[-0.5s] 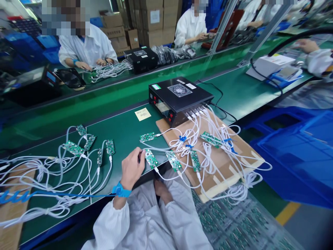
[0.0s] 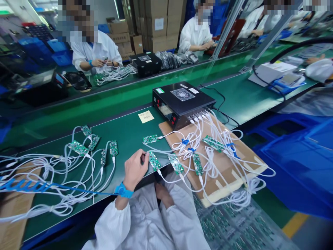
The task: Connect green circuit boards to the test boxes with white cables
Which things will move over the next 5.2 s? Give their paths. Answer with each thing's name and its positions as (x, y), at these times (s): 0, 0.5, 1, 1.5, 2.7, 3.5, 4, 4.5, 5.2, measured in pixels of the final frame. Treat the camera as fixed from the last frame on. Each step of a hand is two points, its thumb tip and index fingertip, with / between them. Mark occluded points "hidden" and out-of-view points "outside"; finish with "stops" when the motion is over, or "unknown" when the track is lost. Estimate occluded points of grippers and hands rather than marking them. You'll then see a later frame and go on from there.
green circuit board: (150, 140) (150, 140) (147, 140) (143, 140) (152, 119) (156, 118) (152, 120) (156, 114) (154, 114)
white cable: (172, 133) (172, 133) (172, 133) (174, 136) (177, 134) (168, 131) (164, 130) (167, 143) (162, 142)
left hand: (148, 154)/(145, 159) (148, 154)/(147, 156) (142, 156)/(145, 156) (142, 150)/(138, 144) (147, 119)/(157, 114) (151, 120)/(159, 117) (139, 118)/(150, 111) (141, 107)/(150, 105) (135, 102)/(144, 109)

